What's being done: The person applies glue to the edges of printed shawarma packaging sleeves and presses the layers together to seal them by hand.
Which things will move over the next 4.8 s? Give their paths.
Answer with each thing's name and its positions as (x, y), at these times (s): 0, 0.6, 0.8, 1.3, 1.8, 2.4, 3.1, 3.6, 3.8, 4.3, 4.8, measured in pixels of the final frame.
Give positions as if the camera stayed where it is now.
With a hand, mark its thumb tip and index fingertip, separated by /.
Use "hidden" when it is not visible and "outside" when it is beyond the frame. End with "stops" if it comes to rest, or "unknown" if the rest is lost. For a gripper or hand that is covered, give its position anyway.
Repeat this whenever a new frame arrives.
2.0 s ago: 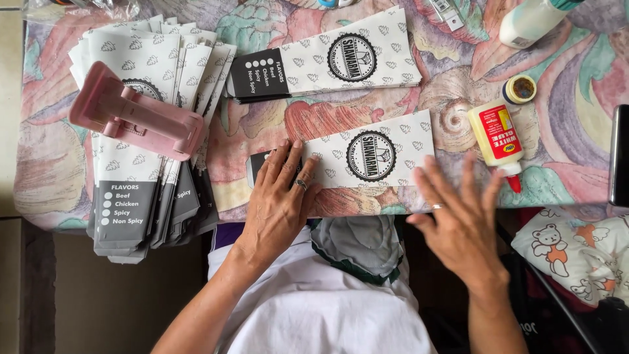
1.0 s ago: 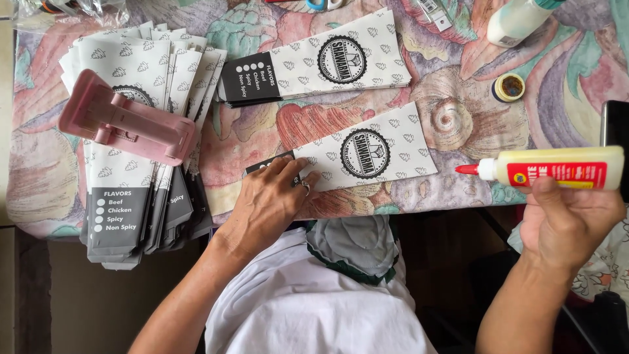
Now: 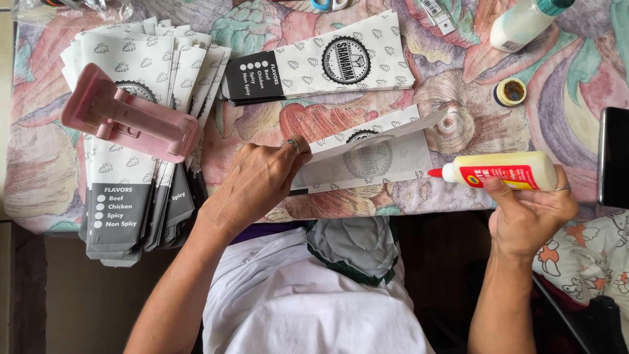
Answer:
white glue bottle with red nozzle: (499, 172) (331, 187) (302, 183) (475, 146) stops
pink plastic phone stand: (129, 116) (129, 116) (129, 116) (129, 116) (129, 116) (129, 116) (129, 116) (129, 116) (129, 116) (142, 107) (128, 119)
printed shawarma paper sleeve: (344, 157) (343, 152) (341, 150) (337, 160) (340, 159) (338, 158) (342, 159) (326, 179) (303, 190) (19, 128) (125, 142)
left hand: (304, 152)/(299, 155) (300, 146)/(296, 144) (299, 141)/(292, 141) (296, 194)/(295, 178) (277, 197)/(287, 189) (309, 213)/(312, 189) (258, 221)/(238, 209) (313, 216)/(327, 192) (242, 241)/(250, 229) (5, 166)/outside (104, 153)/(104, 149)
right hand: (486, 174)/(520, 165) (329, 197)/(351, 186) (295, 199)/(316, 178) (480, 135)/(499, 114) (401, 172)/(401, 174) (324, 169)/(312, 146) (384, 168)/(397, 115) (426, 149)/(401, 112) (360, 108)/(351, 88) (161, 112)/(172, 104) (148, 145)/(142, 100)

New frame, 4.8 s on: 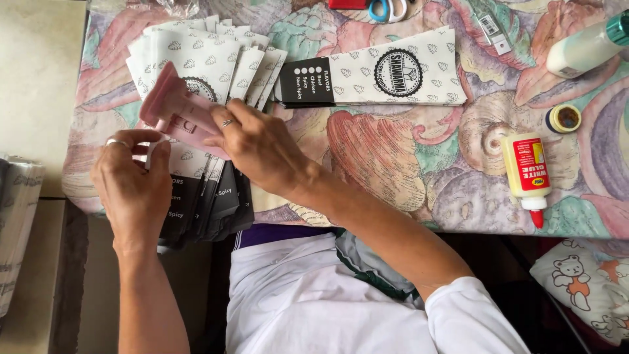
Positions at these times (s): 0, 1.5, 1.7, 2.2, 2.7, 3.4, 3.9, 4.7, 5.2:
white glue bottle with red nozzle: (528, 171) (560, 176) (604, 188) (605, 208) (543, 201) (510, 197) (382, 201) (542, 174) (539, 171)
printed shawarma paper sleeve: (372, 75) (386, 165) (388, 167) (392, 163) (391, 167) (387, 169) (391, 158) (386, 171) (386, 165)
left hand: (159, 144)/(159, 140) (346, 199)/(346, 182) (349, 197)/(348, 185) (350, 192)/(343, 194) (345, 177)/(335, 175) (338, 171)/(325, 174) (330, 158)/(323, 168) (352, 191)/(352, 184) (357, 193)/(358, 164)
right hand: (202, 140)/(205, 97) (543, 184)/(575, 176) (594, 192)/outside (606, 213)/outside (534, 204)/(572, 201) (501, 198)/(533, 197) (380, 211)/(402, 198) (550, 159)/(568, 148) (363, 183)/(366, 142)

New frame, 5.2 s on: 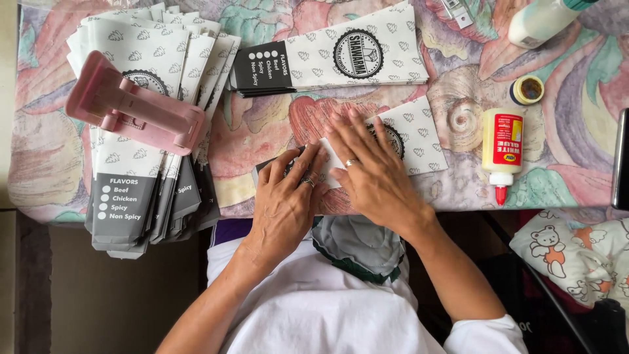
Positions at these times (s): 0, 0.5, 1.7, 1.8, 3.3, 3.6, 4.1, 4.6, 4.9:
white glue bottle with red nozzle: (503, 146) (503, 146) (503, 146) (503, 146) (503, 146) (504, 152) (507, 164) (517, 164) (499, 166)
printed shawarma paper sleeve: (352, 150) (359, 154) (251, 211) (225, 208) (127, 134) stops
printed shawarma paper sleeve: (330, 58) (330, 58) (330, 58) (330, 58) (357, 145) stops
left hand: (325, 181)/(323, 150) (292, 223)/(246, 166) (222, 225)/(222, 219) (199, 223)/(203, 207) (316, 179)/(319, 153) (320, 177)/(321, 159) (313, 152)/(313, 149) (310, 151)/(309, 147) (309, 149)/(308, 146)
right hand: (331, 170)/(329, 128) (389, 156)/(403, 102) (170, 153)/(159, 97) (140, 130)/(150, 111) (439, 145)/(438, 127) (488, 161)/(530, 124) (495, 171)/(525, 156) (506, 166)/(548, 154) (488, 169)/(522, 158)

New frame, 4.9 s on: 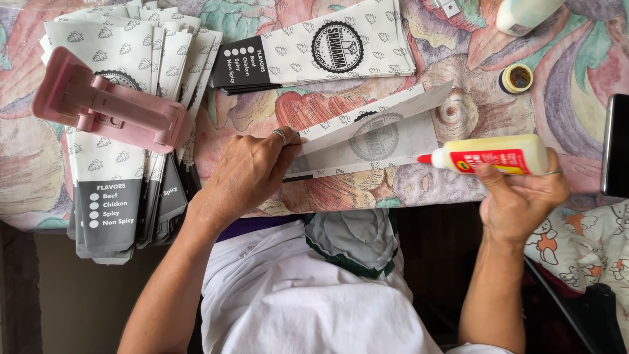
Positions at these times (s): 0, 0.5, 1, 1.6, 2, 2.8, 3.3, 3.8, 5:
white glue bottle with red nozzle: (489, 157) (349, 170) (471, 132) (492, 134) stops
pink plastic phone stand: (109, 103) (109, 103) (109, 103) (109, 103) (109, 103) (109, 103) (109, 103) (109, 103) (77, 67)
printed shawarma paper sleeve: (350, 140) (352, 130) (347, 141) (348, 144) (347, 142) (347, 142) (348, 143) (347, 143) (107, 129)
left hand: (296, 146)/(296, 143) (286, 138)/(285, 139) (302, 164)/(298, 163) (307, 179)/(307, 174) (306, 178)/(308, 172) (304, 197)/(305, 167) (349, 183)/(319, 127) (351, 219)/(329, 147) (98, 156)/(98, 170)
right hand: (479, 160)/(513, 148) (346, 181)/(368, 168) (478, 141)/(505, 118) (420, 153)/(415, 156) (417, 155)/(410, 159) (378, 159)/(398, 89) (373, 168)/(398, 89) (376, 174)/(403, 80) (116, 89)/(127, 63)

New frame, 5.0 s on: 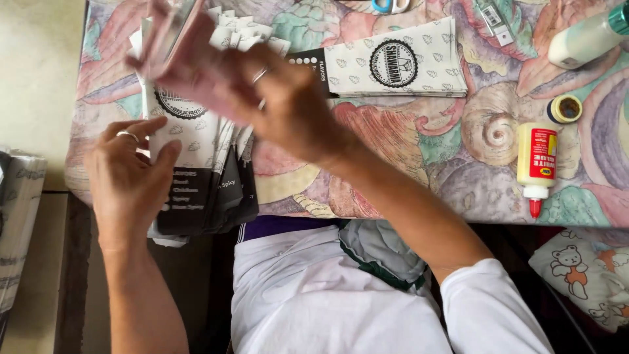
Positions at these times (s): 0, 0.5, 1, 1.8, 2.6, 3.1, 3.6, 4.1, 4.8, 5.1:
white glue bottle with red nozzle: (538, 159) (538, 159) (538, 159) (540, 171) (554, 171) (413, 173) (481, 148) (529, 149) stops
pink plastic phone stand: (192, 64) (209, 102) stops
printed shawarma paper sleeve: (367, 67) (367, 65) (393, 149) (398, 146) (397, 147) (398, 135) (392, 142) (390, 149) (384, 147) (384, 147)
left hand: (172, 144)/(169, 157) (159, 135)/(147, 125) (345, 178)/(350, 157) (350, 153)/(348, 148) (344, 148)/(340, 148) (335, 137)/(335, 139) (347, 150)/(351, 147) (347, 178)/(349, 173) (344, 177)/(345, 173) (349, 176)/(354, 169)
right hand: (213, 85)/(230, 63) (374, 102)/(368, 55) (441, 167)/(438, 142) (530, 177)/(561, 159) (544, 173)/(581, 167) (403, 183)/(427, 169) (486, 160)/(517, 131) (497, 150)/(498, 150) (450, 167)/(445, 170) (448, 167)/(443, 169)

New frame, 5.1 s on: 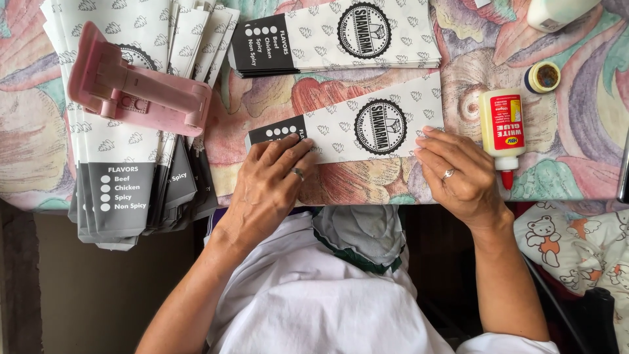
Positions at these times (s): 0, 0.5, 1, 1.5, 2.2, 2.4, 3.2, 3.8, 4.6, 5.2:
white glue bottle with red nozzle: (503, 129) (503, 129) (503, 129) (503, 129) (503, 129) (503, 129) (503, 129) (503, 129) (507, 128) (544, 142)
pink plastic phone stand: (138, 86) (138, 86) (138, 86) (138, 86) (138, 86) (138, 86) (139, 95) (140, 101) stops
printed shawarma paper sleeve: (351, 131) (351, 129) (353, 131) (354, 133) (339, 156) (328, 182) (133, 118) (133, 124) stops
printed shawarma paper sleeve: (335, 35) (335, 35) (335, 35) (335, 35) (335, 35) (335, 35) (335, 35) (334, 35) (349, 129) (359, 125)
left hand: (313, 165)/(319, 157) (331, 186)/(333, 162) (313, 152)/(300, 155) (336, 171)/(276, 116) (332, 209)/(304, 168) (296, 209)/(293, 202) (93, 147)/(87, 142) (72, 128)/(76, 132) (320, 163)/(325, 148) (326, 133)/(315, 145)
right hand: (420, 150)/(414, 152) (348, 147)/(346, 106) (377, 158)/(385, 87) (382, 165)/(421, 78) (406, 138)/(421, 100) (352, 104)/(355, 73) unknown

